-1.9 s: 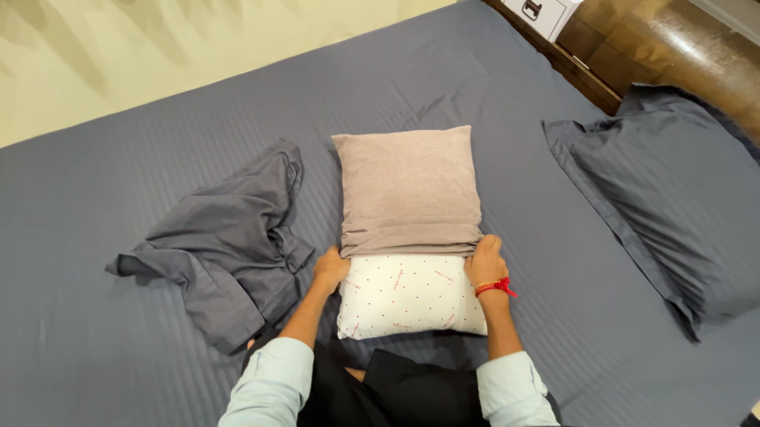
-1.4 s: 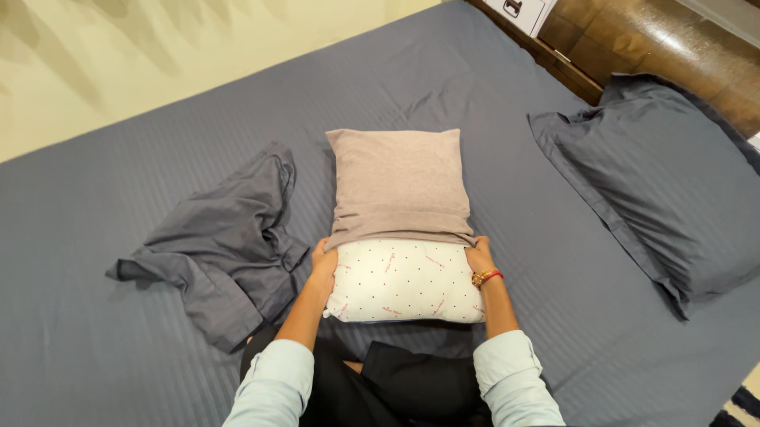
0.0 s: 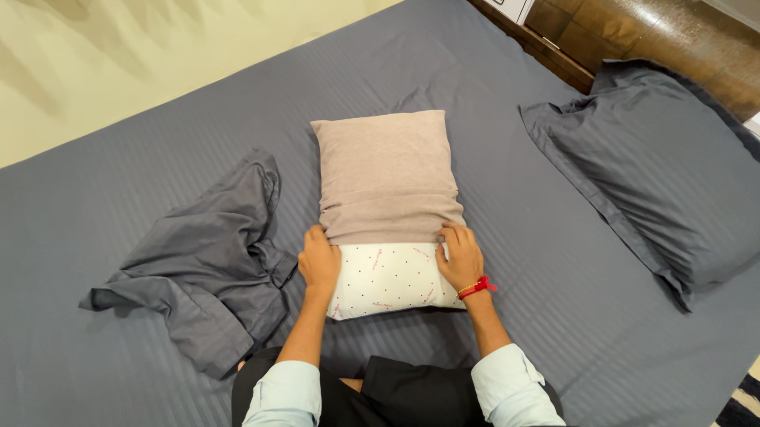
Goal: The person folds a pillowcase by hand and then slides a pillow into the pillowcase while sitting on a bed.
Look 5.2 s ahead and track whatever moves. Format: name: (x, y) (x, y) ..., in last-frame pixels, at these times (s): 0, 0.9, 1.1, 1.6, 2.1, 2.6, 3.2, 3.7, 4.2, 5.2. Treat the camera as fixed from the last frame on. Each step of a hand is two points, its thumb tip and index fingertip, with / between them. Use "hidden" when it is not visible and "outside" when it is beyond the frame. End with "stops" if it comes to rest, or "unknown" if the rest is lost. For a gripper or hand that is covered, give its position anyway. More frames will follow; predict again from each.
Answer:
beige pillowcase: (387, 178) (389, 179) (388, 178) (392, 186) (394, 169) (398, 177) (381, 190) (377, 192) (376, 194) (386, 190)
white dotted pillow: (389, 278) (393, 276) (395, 277) (392, 282) (390, 245) (399, 275) (369, 286) (371, 292) (377, 280) (390, 294)
left hand: (329, 244)/(322, 230) (326, 250)/(318, 241) (326, 250)/(317, 234) (420, 316)/(445, 268) (398, 250)/(387, 213) (404, 264)/(402, 239) (312, 261)/(307, 255) (319, 272)/(312, 264) (321, 260)/(321, 249) (360, 247)/(359, 245)
right hand: (442, 245)/(445, 236) (465, 234)/(473, 228) (465, 235)/(471, 226) (467, 238)/(472, 230) (451, 269)/(460, 251) (427, 253)/(425, 243) (430, 262)/(419, 251) (429, 268)/(420, 250) (429, 263)/(425, 253) (425, 246)/(427, 231)

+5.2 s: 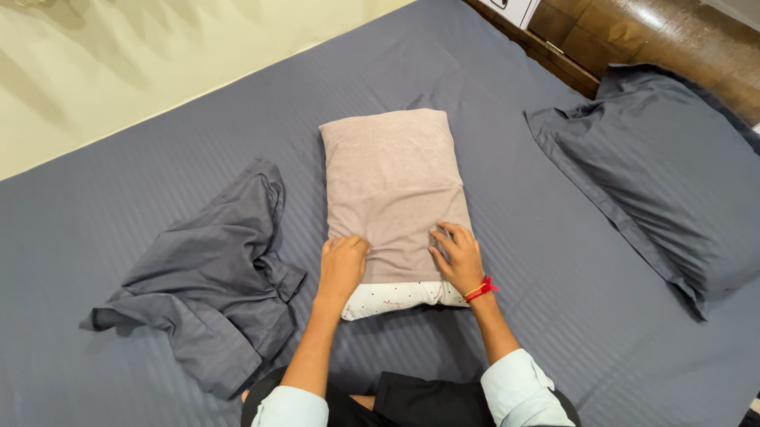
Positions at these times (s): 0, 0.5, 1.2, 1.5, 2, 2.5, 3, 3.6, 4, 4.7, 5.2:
beige pillowcase: (394, 195) (395, 195) (390, 203) (392, 207) (391, 212) (389, 213) (382, 221) (381, 221) (387, 225) (395, 210) (401, 214)
white dotted pillow: (398, 297) (398, 297) (396, 311) (396, 314) (400, 325) (401, 324) (398, 334) (405, 327) (403, 330) (406, 313) (399, 318)
left hand: (368, 250)/(367, 249) (360, 242)/(357, 234) (376, 249)/(363, 228) (375, 243)/(372, 242) (365, 255)/(362, 243) (361, 248)/(360, 246) (386, 258)/(376, 229) (387, 256)/(375, 225) (383, 255)/(375, 229) (356, 237)/(327, 222) (332, 258)/(332, 243)
right hand: (432, 250)/(434, 235) (434, 247)/(437, 246) (420, 251)/(425, 246) (426, 252)/(427, 248) (427, 250)/(427, 252) (425, 248)/(424, 247) (423, 254)/(428, 255) (459, 258)/(458, 257) (458, 263)/(460, 264) (454, 252)/(468, 233) (424, 268)/(429, 256)

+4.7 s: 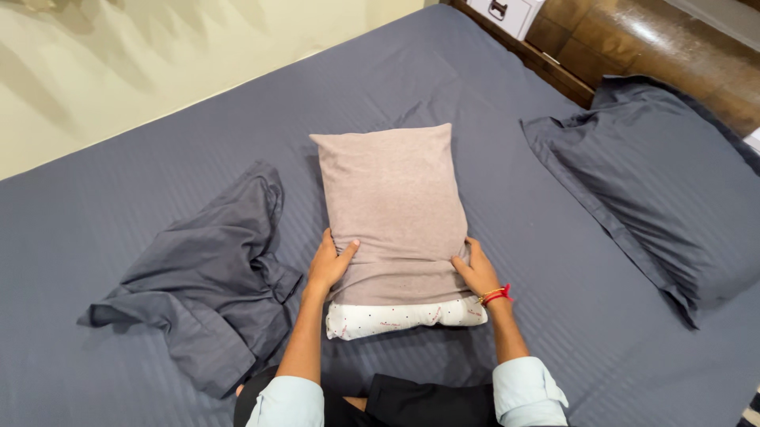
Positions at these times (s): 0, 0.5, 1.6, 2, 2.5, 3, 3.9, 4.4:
beige pillowcase: (393, 215) (399, 218) (396, 216) (392, 218) (392, 217) (393, 220) (364, 217) (389, 170)
white dotted pillow: (404, 317) (397, 321) (399, 321) (402, 326) (408, 322) (411, 324) (361, 311) (388, 280)
left hand: (355, 241)/(326, 226) (331, 262)/(331, 247) (373, 270)/(367, 265) (398, 279)/(393, 277) (397, 271)/(395, 235) (405, 273)/(395, 249) (392, 252)/(386, 241) (313, 244)/(310, 227)
right hand: (451, 256)/(465, 237) (422, 271)/(427, 259) (425, 265)/(426, 261) (420, 272)/(423, 269) (453, 274)/(457, 271) (458, 269)/(467, 265) (434, 254)/(424, 242) (450, 254)/(456, 224)

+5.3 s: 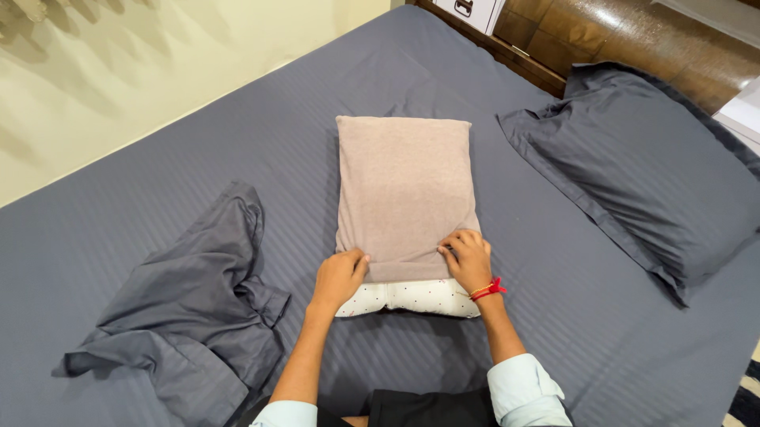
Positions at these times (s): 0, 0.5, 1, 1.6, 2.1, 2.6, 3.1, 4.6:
left hand: (368, 258)/(362, 263) (364, 261)/(364, 255) (360, 255)/(359, 254) (360, 254)/(360, 253) (351, 248)/(329, 225) (352, 248)/(347, 231) (329, 257)/(331, 233) (399, 267)/(392, 264)
right hand: (439, 250)/(442, 247) (436, 253)/(439, 255) (435, 255)/(441, 249) (462, 255)/(468, 247) (469, 263)/(472, 245) (471, 250)/(475, 218) (474, 253)/(476, 241) (438, 257)/(445, 254)

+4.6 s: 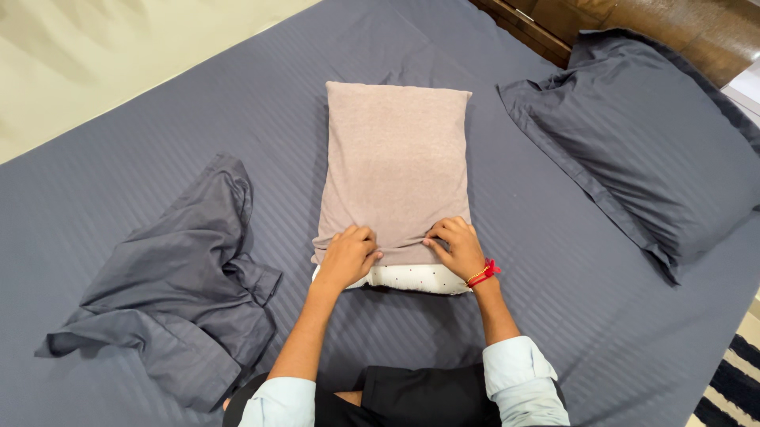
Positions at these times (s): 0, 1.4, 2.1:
white dotted pillow: (399, 278) (402, 253) (411, 272)
left hand: (383, 254)/(375, 251) (388, 245)/(390, 218) (399, 269)/(406, 242)
right hand: (423, 243)/(429, 240) (464, 230)/(468, 217) (464, 252)/(458, 249)

